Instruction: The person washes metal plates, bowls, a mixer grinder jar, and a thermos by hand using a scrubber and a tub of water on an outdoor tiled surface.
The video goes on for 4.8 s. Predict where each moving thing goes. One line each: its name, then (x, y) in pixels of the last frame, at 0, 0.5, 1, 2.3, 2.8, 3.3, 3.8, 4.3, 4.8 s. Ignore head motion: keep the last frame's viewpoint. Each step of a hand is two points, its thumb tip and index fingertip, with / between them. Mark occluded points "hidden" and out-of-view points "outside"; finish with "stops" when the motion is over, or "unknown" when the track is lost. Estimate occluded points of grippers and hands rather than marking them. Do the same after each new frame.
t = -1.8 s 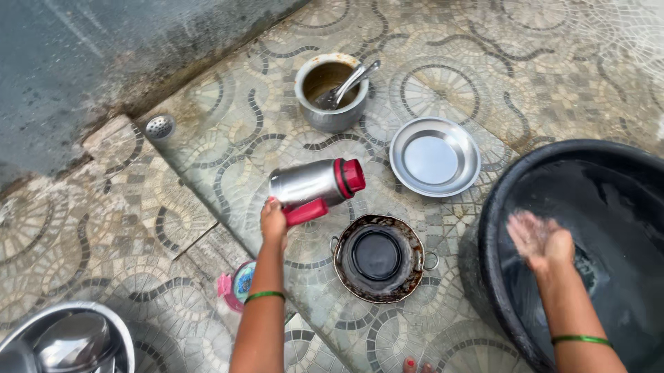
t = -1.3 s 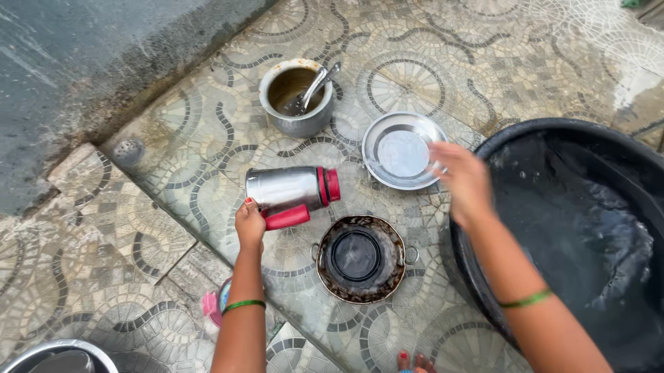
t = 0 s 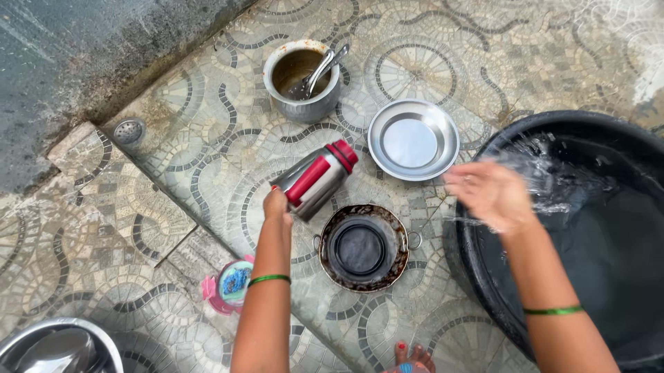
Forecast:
steel mixer jar with red handle: (314, 180) (289, 175) (313, 164) (312, 181) stops
round black mixer jar lid: (360, 248) (360, 248) (360, 248) (366, 248) (374, 248) (401, 242) (402, 253) (395, 299) (340, 337)
left hand: (279, 189)/(282, 187) (285, 182)/(282, 176) (318, 191)/(322, 184) (388, 285)/(372, 259) (387, 261)/(378, 253) (360, 239)/(364, 221) (357, 241)/(359, 217) (350, 233)/(343, 207) (283, 238)/(285, 205)
right hand: (483, 167)/(460, 171) (544, 189)/(532, 182) (384, 156)/(365, 156) (531, 207)/(514, 209) (465, 224)/(457, 223) (497, 215)/(468, 221) (548, 227)/(539, 222) (373, 254)/(369, 213) (345, 309)/(334, 258)

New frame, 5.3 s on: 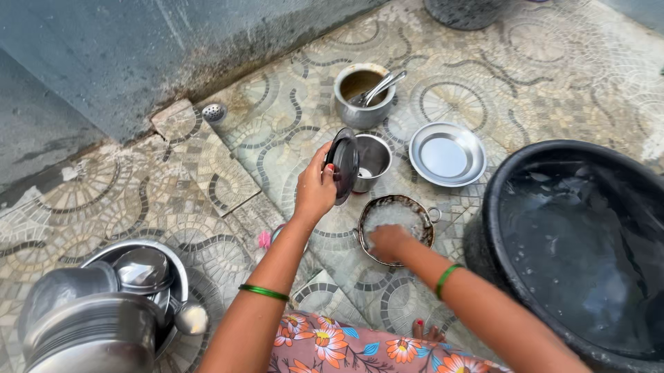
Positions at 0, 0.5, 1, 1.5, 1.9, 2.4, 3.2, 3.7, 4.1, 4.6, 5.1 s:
steel mixer jar with red handle: (369, 161) (369, 161) (369, 161) (369, 161) (369, 161) (325, 169) (314, 168) stops
round black mixer jar lid: (343, 166) (322, 167) (297, 171) (296, 174) (296, 163) (323, 123) (316, 136) stops
plain steel plate: (447, 154) (447, 154) (447, 154) (447, 154) (447, 154) (447, 154) (445, 153) (416, 150) (364, 159) (358, 157) (358, 157)
patterned steel plate: hidden hidden hidden hidden hidden hidden hidden (434, 128) (434, 128) (434, 142) (412, 139)
left hand: (330, 164)/(332, 140) (298, 169)/(297, 148) (277, 177)/(276, 157) (276, 177)/(274, 157) (276, 167)/(274, 148) (302, 131)/(295, 115) (294, 142)/(289, 128) stops
right hand: (371, 253)/(376, 241) (275, 257)/(274, 238) (285, 261)/(281, 255) (283, 267)/(278, 250) (386, 181)/(399, 174) (340, 174)/(341, 169) (438, 180)/(435, 186) (424, 181)/(422, 181) (386, 183)/(384, 184) (441, 178)/(439, 184) (425, 180)/(424, 180)

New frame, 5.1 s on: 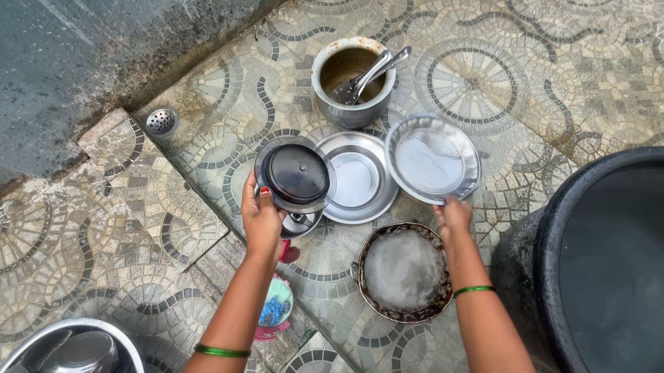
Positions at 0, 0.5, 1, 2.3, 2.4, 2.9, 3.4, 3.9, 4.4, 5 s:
round black mixer jar lid: (296, 174) (295, 177) (291, 179) (278, 177) (279, 176) (277, 182) (281, 182) (280, 185) (347, 247) (430, 291)
patterned steel plate: (433, 159) (369, 194) (354, 179) stops
blue scrubber: (272, 310) (272, 310) (272, 310) hidden hidden hidden hidden (293, 292) (420, 239) (425, 237)
left hand: (265, 189)/(258, 168) (266, 192)/(260, 170) (265, 193)/(258, 171) (254, 193)/(242, 170) (255, 193)/(242, 170) (253, 195)/(241, 172) (257, 198)/(246, 174) (258, 199)/(245, 174) (305, 254)/(302, 219) (393, 283)/(394, 246)
right hand: (448, 196)/(446, 194) (406, 209)/(402, 211) (463, 211)/(463, 206) (268, 313)/(269, 303) (265, 302)/(267, 292) (263, 303)/(262, 281) (261, 298)/(267, 284) (303, 283)/(299, 283) (412, 235)/(406, 236) (426, 207)/(419, 235)

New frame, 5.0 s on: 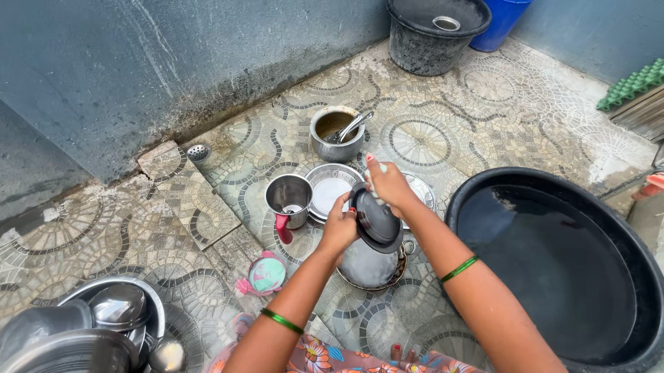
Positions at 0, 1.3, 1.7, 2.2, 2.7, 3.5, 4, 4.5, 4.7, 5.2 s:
round black mixer jar lid: (376, 218) (365, 208) (366, 207) (364, 206) (363, 206) (362, 204) (361, 216) (357, 209) (354, 211) (346, 186)
blue scrubber: (370, 178) (377, 168) (380, 166) (380, 171) (378, 167) (376, 172) (349, 180) (352, 175) (348, 184) (385, 177)
left hand: (353, 210)/(355, 192) (338, 203)/(339, 186) (338, 202)/(341, 184) (339, 200)/(341, 185) (338, 200)/(340, 183) (336, 201)/(339, 182) (340, 201)/(343, 182) (337, 202)/(339, 183) (337, 199)/(341, 182) (315, 189)/(317, 172)
right hand: (369, 157)/(368, 180) (385, 159)/(374, 162) (383, 166)/(376, 159) (383, 171)/(376, 166) (376, 170)/(373, 160) (378, 159)/(377, 171) (350, 186)/(350, 175) (358, 182)/(355, 170) (352, 196)/(354, 174) (385, 188)/(385, 172)

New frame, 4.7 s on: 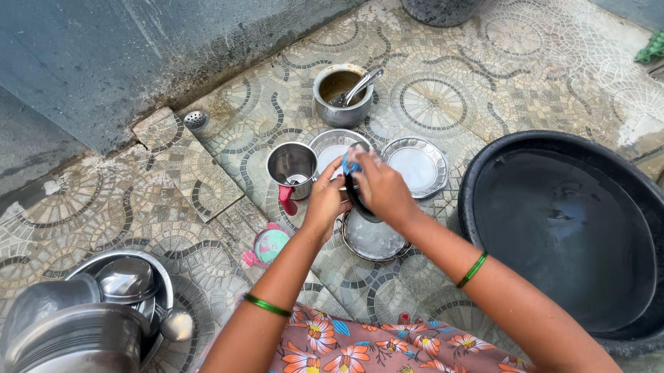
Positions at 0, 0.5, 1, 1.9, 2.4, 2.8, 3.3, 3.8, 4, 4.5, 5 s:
round black mixer jar lid: (359, 189) (349, 161) (350, 151) (346, 190) (347, 175) (352, 173) (341, 172) (350, 176) (354, 170) (371, 163) (363, 154)
blue scrubber: (352, 163) (392, 154) (377, 169) (360, 186) (368, 171) (363, 157) (374, 154) (362, 149) (377, 143) (335, 156) (326, 184)
left hand: (340, 176)/(344, 156) (317, 166)/(318, 147) (314, 163)/(311, 140) (330, 179)/(332, 161) (333, 166)/(323, 151) (338, 163)/(329, 146) (330, 166)/(323, 144) (344, 175)/(345, 149) (345, 174)/(345, 151) (339, 171)/(332, 148) (315, 152)/(319, 150)
right hand: (357, 173)/(358, 148) (392, 164)/(392, 145) (373, 179)/(390, 157) (360, 196)/(360, 183) (373, 183)/(367, 175) (367, 168)/(363, 155) (375, 164)/(374, 148) (363, 162)/(367, 154) (372, 147)/(379, 139) (342, 169)/(340, 156) (331, 200)/(322, 187)

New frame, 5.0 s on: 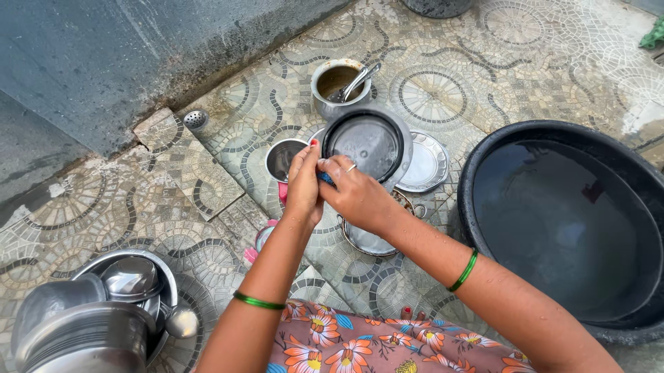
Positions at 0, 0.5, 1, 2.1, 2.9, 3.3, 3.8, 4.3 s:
steel mixer jar with red handle: (283, 163) (283, 163) (283, 163) (283, 163) (283, 163) (274, 151) (281, 148) (276, 166)
round black mixer jar lid: (364, 147) (326, 143) (362, 184) (356, 163) (285, 228) (264, 244) stops
blue scrubber: (326, 178) (340, 174) (371, 130) (342, 153) (289, 243) (320, 231) (357, 217) (387, 201)
left hand: (315, 146)/(320, 144) (310, 158)/(292, 148) (332, 184)/(333, 143) (334, 167)/(320, 140) (267, 202)/(243, 192) (291, 197)/(267, 185) (303, 190)/(294, 177) (315, 174)/(305, 157)
right hand: (331, 195)/(322, 182) (350, 186)/(340, 173) (379, 138)/(374, 130) (348, 159)/(344, 151) (292, 262)/(284, 240) (266, 267)/(259, 251) (355, 226)/(353, 216) (385, 207)/(384, 197)

